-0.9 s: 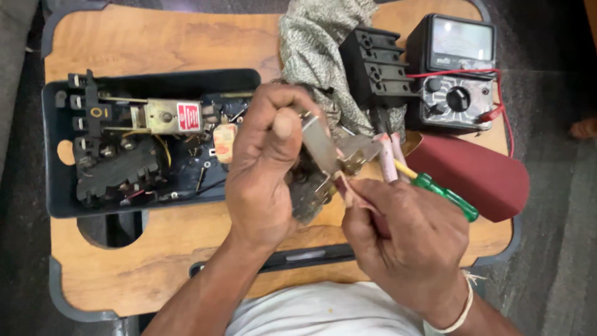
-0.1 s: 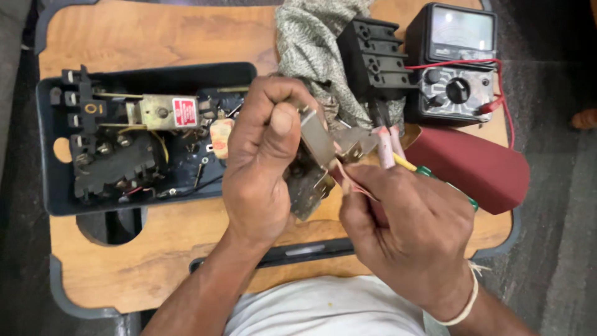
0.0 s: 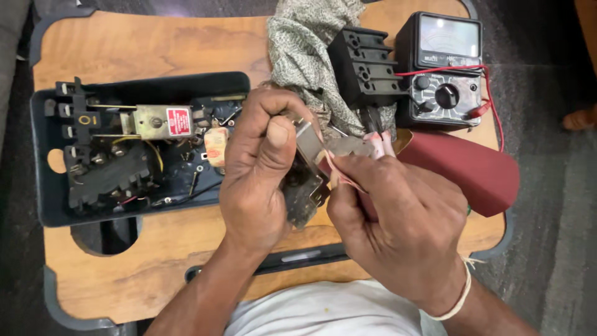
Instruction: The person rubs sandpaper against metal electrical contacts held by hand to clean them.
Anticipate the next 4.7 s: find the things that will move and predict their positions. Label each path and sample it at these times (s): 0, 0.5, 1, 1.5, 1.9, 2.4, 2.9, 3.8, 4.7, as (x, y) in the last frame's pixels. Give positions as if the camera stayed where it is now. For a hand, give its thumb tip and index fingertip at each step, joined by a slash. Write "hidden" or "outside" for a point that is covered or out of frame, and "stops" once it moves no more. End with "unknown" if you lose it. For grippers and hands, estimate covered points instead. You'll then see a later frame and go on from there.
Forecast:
metal electrical contactor part: (306, 168) (305, 168) (312, 166) (316, 169) (313, 170) (321, 164) (311, 172) (311, 169) (315, 164)
small folded piece of red sandpaper: (347, 184) (351, 196) (360, 188) (359, 185) (353, 190) (363, 191) (345, 177) (355, 180) (361, 190)
left hand: (279, 126)/(307, 130) (266, 134)/(296, 126) (275, 131)/(305, 121) (288, 139)/(310, 129) (283, 137)/(307, 121) (292, 119)/(319, 126) (286, 124)/(319, 126) (283, 125)/(315, 131) (284, 117)/(312, 124)
right hand: (345, 176)/(346, 166) (343, 179)/(344, 172) (347, 178)/(359, 164) (341, 172)/(355, 158) (342, 175)/(346, 165) (352, 173)/(356, 164) (336, 161)/(346, 157) (344, 165)/(352, 156) (343, 172)/(352, 164)

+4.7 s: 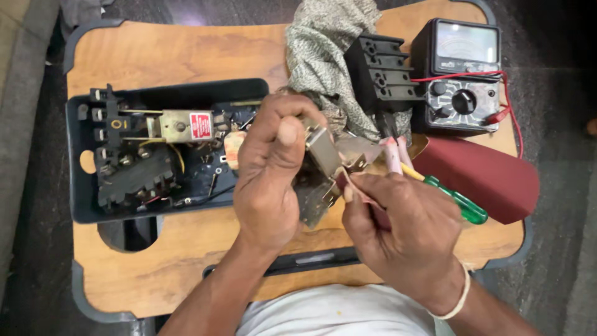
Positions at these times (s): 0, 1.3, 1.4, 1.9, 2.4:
metal electrical contactor part: (319, 172) (306, 169) (304, 173) (307, 172) (315, 172)
small folded piece of red sandpaper: (364, 197) (353, 197) (338, 188) (349, 187) (358, 201)
left hand: (289, 128)/(317, 133) (261, 127)/(298, 127) (271, 125)/(306, 130) (264, 125)/(301, 131) (274, 129)/(309, 134)
right hand: (346, 179)/(355, 171) (341, 182)/(347, 174) (333, 176)/(341, 170) (337, 173)/(347, 167) (341, 182)/(351, 172)

